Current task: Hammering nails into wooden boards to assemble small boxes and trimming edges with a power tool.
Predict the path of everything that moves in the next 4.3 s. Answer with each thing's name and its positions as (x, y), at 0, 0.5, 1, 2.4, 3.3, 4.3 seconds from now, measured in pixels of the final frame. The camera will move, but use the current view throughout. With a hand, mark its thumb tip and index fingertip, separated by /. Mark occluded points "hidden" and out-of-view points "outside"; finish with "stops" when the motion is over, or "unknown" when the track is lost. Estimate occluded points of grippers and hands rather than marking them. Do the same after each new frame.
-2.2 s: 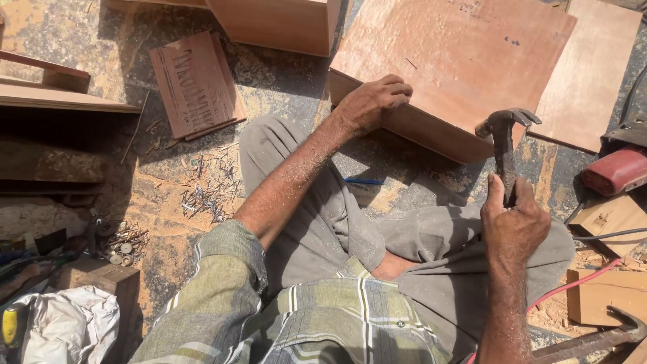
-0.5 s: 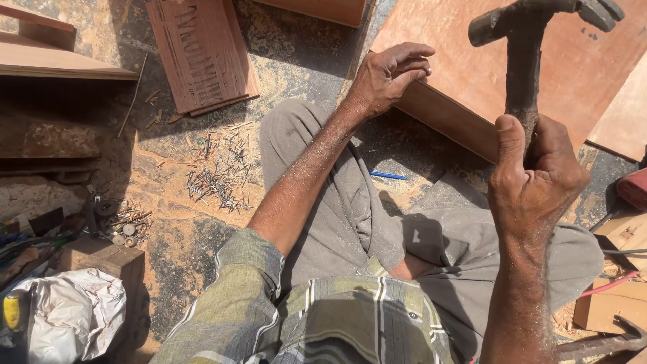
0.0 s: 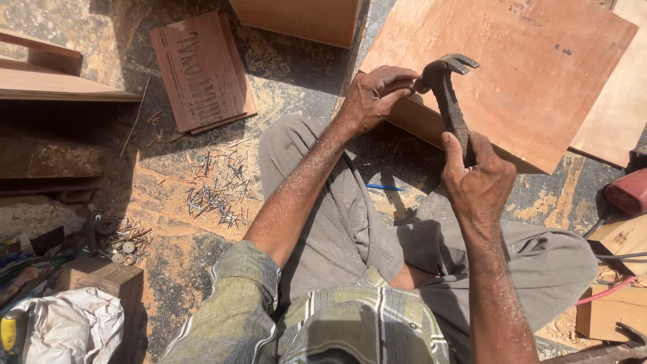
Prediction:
claw hammer with dark handle: (448, 103) (415, 166) (570, 233) (500, 138) (532, 288) (532, 288)
plywood box with ink marks: (497, 79) (499, 96) (500, 87) (485, 74) (497, 37) (544, 89)
left hand: (410, 86)/(418, 67) (396, 95)/(411, 70) (397, 90)/(410, 66) (391, 82)/(394, 55) (466, 86)/(420, 53) (419, 92)/(421, 69)
right hand: (450, 133)/(465, 136) (445, 179)/(452, 159) (500, 158)/(516, 147) (490, 178)/(501, 178) (622, 54)/outside (490, 142)/(519, 126)

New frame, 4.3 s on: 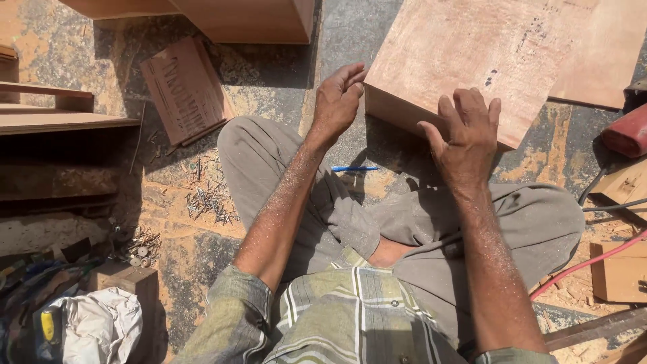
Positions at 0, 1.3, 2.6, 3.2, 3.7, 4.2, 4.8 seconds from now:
claw hammer with dark handle: (487, 263) (487, 263) (487, 263) (501, 294) (497, 255) (566, 142) outside
plywood box with ink marks: (473, 66) (489, 73) stops
small nail: hidden hidden hidden (253, 129) (451, 111) (450, 114) (440, 125)
left hand: (356, 87)/(358, 65) (206, 189)/(209, 183) (223, 196)/(223, 198) (249, 136)/(249, 122) (450, 109)/(460, 93) (448, 118)/(460, 89) (439, 122)/(449, 105)
right hand: (427, 124)/(446, 105) (409, 202)/(415, 197) (402, 208)/(410, 203) (514, 308)/(542, 327) (490, 289)/(484, 308) (539, 198)/(547, 206) (529, 179)/(567, 167)

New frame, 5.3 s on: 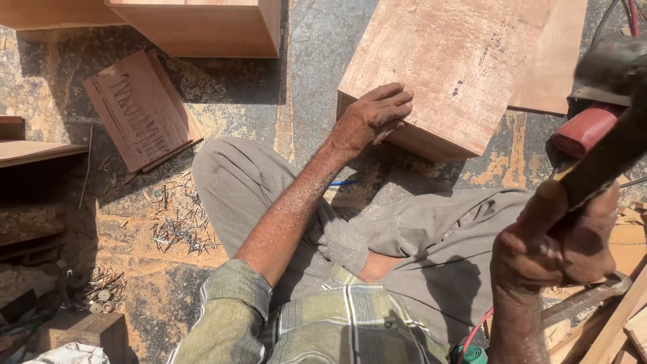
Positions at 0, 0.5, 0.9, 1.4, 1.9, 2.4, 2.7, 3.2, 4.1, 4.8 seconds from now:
claw hammer with dark handle: (607, 147) (439, 146) (439, 140) (456, 285) (469, 272) stops
plywood box with ink marks: (443, 71) (437, 70) (430, 64) (453, 64) (446, 26) (439, 35) (458, 61) (443, 54) (435, 50) (435, 50)
blue pen: (344, 183) (344, 183) (344, 183) (344, 183) (344, 183) (344, 183) (344, 183) (344, 183) (417, 157) (538, 12)
left hand: (403, 123)/(409, 107) (399, 121)/(407, 104) (387, 112)/(399, 99) (344, 50)/(331, 37) (398, 86)/(341, 80) (332, 49)/(308, 29) (349, 72)/(333, 51) (335, 146)/(332, 123) (279, 150)/(276, 142) (284, 149)/(278, 147)
right hand: (506, 175)/(528, 163) (453, 179)/(473, 168) (445, 170)/(460, 163) (472, 316)/(480, 317) (552, 26)/(587, 4) (529, 63)/(543, 68) (544, 97)/(557, 100) (441, 96)/(451, 72) (415, 171)/(420, 168) (528, 19)/(519, 19)

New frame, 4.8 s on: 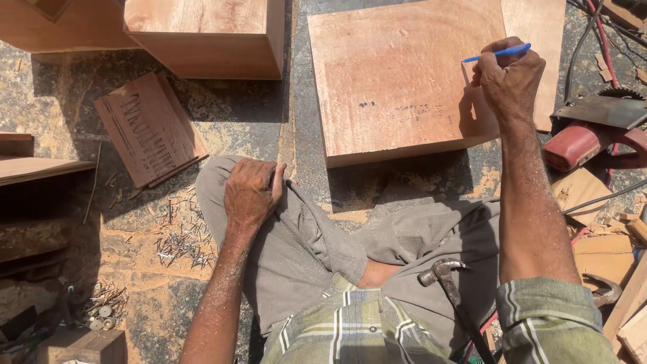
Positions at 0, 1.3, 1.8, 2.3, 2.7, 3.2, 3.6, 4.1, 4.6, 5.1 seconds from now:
plywood box with ink marks: (406, 83) (406, 83) (406, 83) (406, 83) (406, 83) (407, 39) (395, 54) (376, 44) stops
blue pen: (497, 54) (386, 205) (385, 223) (399, 204) (409, 177) stops
red handheld circular saw: (596, 134) (596, 134) (596, 134) (596, 134) (596, 134) (594, 87) (574, 131) (136, 263) (109, 266) (99, 270)
left hand: (280, 172)/(275, 171) outside/(305, 341) (227, 223)/(231, 208) (277, 251)/(275, 213) (334, 132)/(321, 120) (331, 126)/(305, 104) (312, 108)/(312, 99) (301, 114)/(304, 105) (310, 109)/(311, 100) (320, 110)/(330, 107)
right hand: (489, 60)/(482, 60) (396, 198)/(408, 207) (394, 217)/(406, 227) (423, 194)/(429, 201) outside outside/(632, 98) outside (397, 113)/(405, 123) (371, 114)/(383, 129) (362, 122)/(375, 126)

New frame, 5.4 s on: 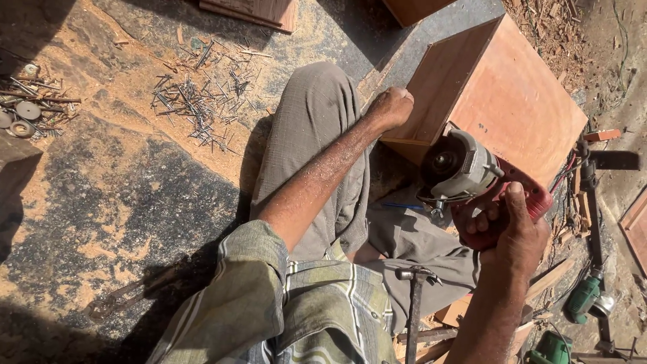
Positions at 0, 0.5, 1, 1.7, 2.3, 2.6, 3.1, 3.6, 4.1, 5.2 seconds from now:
plywood box with ink marks: (487, 103) (487, 103) (487, 103) (484, 101) (479, 101) (472, 106) (461, 111) (456, 125) (462, 130) (483, 146)
red handheld circular saw: (480, 182) (479, 174) (470, 163) (452, 144) (430, 140) (438, 114) (473, 84) (501, 56) (535, 38) outside
left hand: (404, 101)/(410, 105) (406, 102)/(412, 107) (410, 112)/(413, 115) (413, 114)/(411, 124) (410, 108)/(407, 118) (405, 110)/(401, 117) (404, 111)/(401, 121) (405, 119)/(401, 127) (408, 124)/(402, 138) (423, 114)/(426, 107)
right hand: (516, 185)/(506, 190) (514, 186)/(509, 192) (512, 179)/(506, 182) (515, 158)/(507, 169) (508, 162)/(503, 171) (510, 132)/(509, 142) (525, 100)/(528, 98) (547, 68)/(548, 70) (576, 39)/(576, 44) outside/(590, 337)

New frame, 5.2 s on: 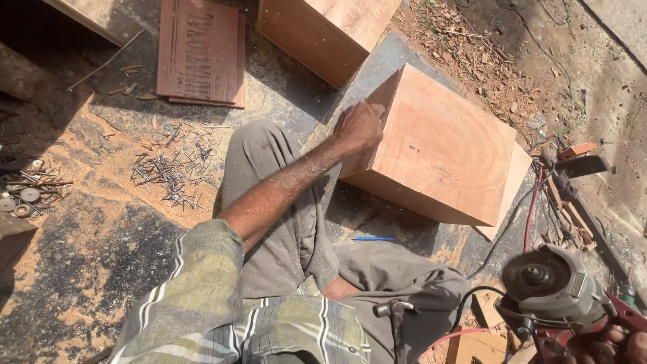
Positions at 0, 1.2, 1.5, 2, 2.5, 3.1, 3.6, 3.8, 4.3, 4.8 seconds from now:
plywood box with ink marks: (430, 147) (439, 193) (480, 175) (458, 152) stops
red handheld circular saw: (571, 303) (536, 361) (547, 353) (487, 267) (469, 241) (468, 233) (468, 235) (468, 231) (471, 225) (475, 211)
left hand: (375, 133)/(377, 127) (347, 224)/(380, 175) (423, 222)/(439, 205) (318, 200)/(324, 193) (325, 198)/(325, 198) (326, 199)/(324, 198) (332, 194)/(328, 195) stops
right hand: (621, 320)/(590, 304) outside outside (521, 269)/(511, 270) (492, 239)/(490, 240) (487, 234)/(489, 236) (487, 234)/(489, 236) (485, 230)/(488, 233) (487, 224)/(492, 224) (493, 208)/(498, 208)

